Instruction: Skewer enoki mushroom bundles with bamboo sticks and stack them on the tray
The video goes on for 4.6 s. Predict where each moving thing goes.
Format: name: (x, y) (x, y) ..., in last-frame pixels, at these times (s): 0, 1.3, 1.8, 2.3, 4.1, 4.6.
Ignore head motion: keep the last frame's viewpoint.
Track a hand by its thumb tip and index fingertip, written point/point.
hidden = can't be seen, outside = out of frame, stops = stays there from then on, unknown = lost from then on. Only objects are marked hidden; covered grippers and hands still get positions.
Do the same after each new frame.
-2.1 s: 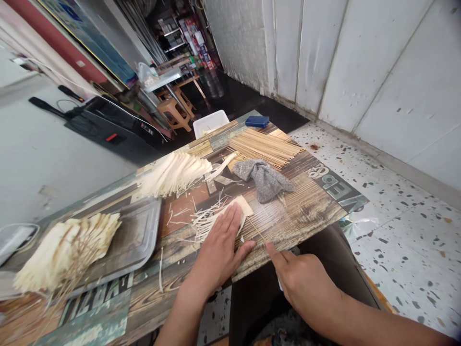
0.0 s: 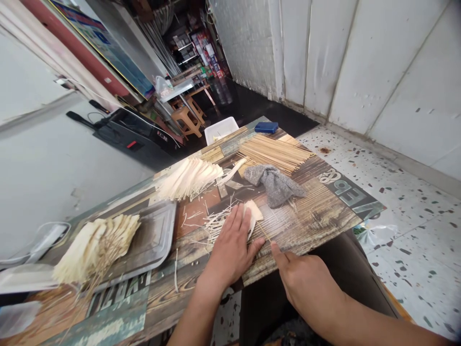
enoki mushroom bundle: (234, 219) (235, 220) (234, 220) (235, 221) (241, 226) (247, 235)
bamboo skewer: (265, 234) hidden (263, 235) (258, 222) (260, 224) (264, 234)
thin strip of enoki mushrooms: (233, 171) (233, 171) (233, 171) (233, 171) (181, 196) (230, 207)
left hand: (262, 240)/(251, 210) (260, 240)/(251, 211) (260, 241)/(252, 211) (256, 240)/(252, 212) (186, 200)/(189, 194) (231, 210)/(234, 212)

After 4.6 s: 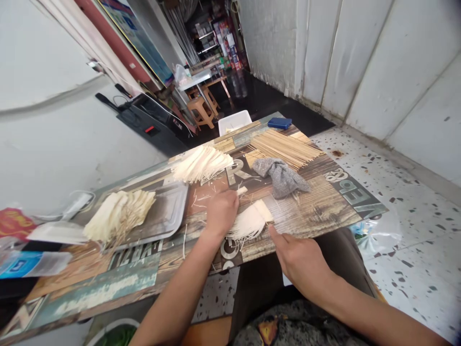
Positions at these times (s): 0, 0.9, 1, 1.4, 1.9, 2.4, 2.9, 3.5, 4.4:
enoki mushroom bundle: (250, 220) (250, 218) (250, 218) (250, 218) (250, 217) (250, 217) (248, 213) (247, 207) (246, 205)
bamboo skewer: (266, 221) (264, 219) (264, 219) (264, 219) (264, 218) (265, 217) (263, 213) (258, 207) (264, 212)
left hand: (238, 196)/(240, 199) (240, 196)/(244, 197) (240, 196)/(244, 198) (240, 196)/(244, 198) (241, 198)/(245, 201) (241, 199)/(248, 196) (242, 199)/(248, 198) (237, 199)/(245, 195) (248, 211)/(244, 193)
right hand: (282, 245)/(269, 227) (279, 240)/(266, 223) (279, 241)/(266, 223) (280, 242)/(267, 224) (279, 239)/(267, 221) (281, 238)/(268, 221) (279, 233)/(267, 218) (272, 221)/(262, 211) (282, 229)/(272, 217)

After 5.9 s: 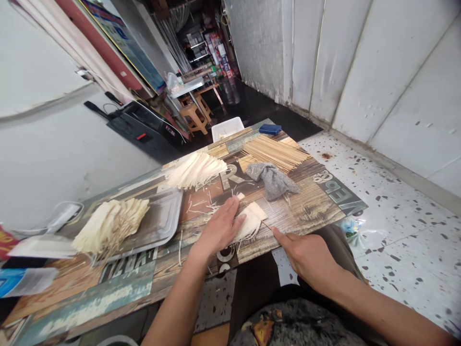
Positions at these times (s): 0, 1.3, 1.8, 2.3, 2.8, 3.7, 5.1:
enoki mushroom bundle: (249, 219) (248, 218) (243, 211) (240, 208) (241, 210) (48, 209) (96, 223)
bamboo skewer: (267, 225) (266, 222) (259, 215) (257, 215) (255, 211) (66, 194) hidden
left hand: (244, 216)/(238, 200) (244, 216)/(241, 201) (243, 217)/(240, 201) (254, 215)/(242, 197) (236, 207)/(231, 189) (201, 241)/(197, 223) (189, 169)/(181, 160)
right hand: (289, 246)/(274, 229) (287, 241)/(272, 226) (278, 233)/(264, 219) (272, 228)/(263, 217) (265, 219)/(259, 215) (85, 195)/(93, 197) unknown

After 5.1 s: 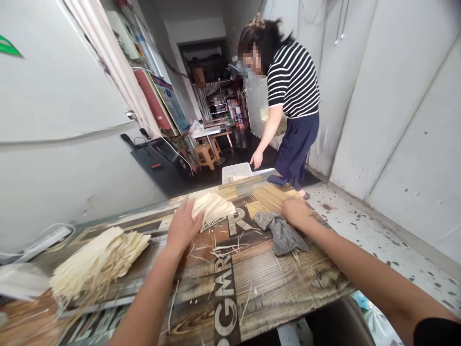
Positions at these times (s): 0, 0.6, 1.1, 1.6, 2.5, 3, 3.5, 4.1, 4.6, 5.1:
enoki mushroom bundle: hidden hidden hidden hidden hidden hidden (196, 209) (196, 206) (159, 188) (193, 278)
left hand: (203, 210)/(196, 200) (206, 200)/(204, 196) (215, 203)/(207, 191) (213, 202)/(211, 193) (211, 198)/(208, 189) unknown

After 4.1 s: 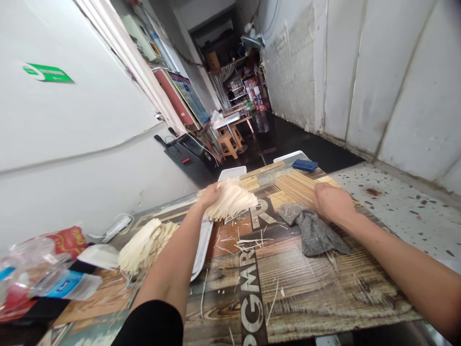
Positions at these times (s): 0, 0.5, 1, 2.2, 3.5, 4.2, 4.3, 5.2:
enoki mushroom bundle: (218, 199) (180, 185) (216, 275) (262, 253) stops
bamboo skewer: hidden hidden (347, 291) (326, 295) (312, 301) (309, 299) stops
left hand: (227, 187)/(226, 184) (176, 170)/(182, 167) (220, 268)/(229, 262) (277, 260)/(277, 235) (277, 256)/(267, 232) (277, 257)/(269, 234) unknown
right hand: (314, 193)/(319, 193) (313, 206)/(313, 208) (373, 331)/(355, 309) outside/(357, 339) outside/(332, 335) outside/(330, 331) stops

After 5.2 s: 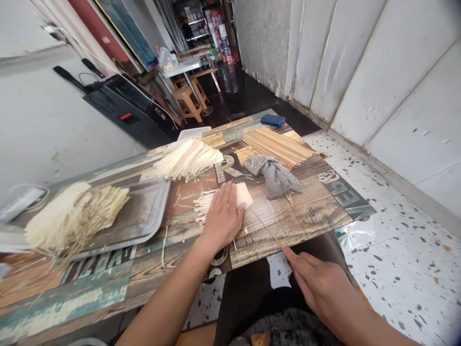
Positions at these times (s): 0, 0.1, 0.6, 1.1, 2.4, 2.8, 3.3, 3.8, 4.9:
bamboo skewer: (267, 229) (267, 228) (265, 227) (263, 226) (259, 229) (260, 229) (257, 228) (255, 226) (255, 225)
right hand: (301, 268)/(282, 247) (301, 268)/(281, 248) (298, 267)/(280, 246) (295, 266)/(276, 244) (288, 274)/(268, 244) (284, 272)/(266, 243) (276, 267)/(262, 241) (275, 261)/(260, 236) (274, 260)/(259, 238)

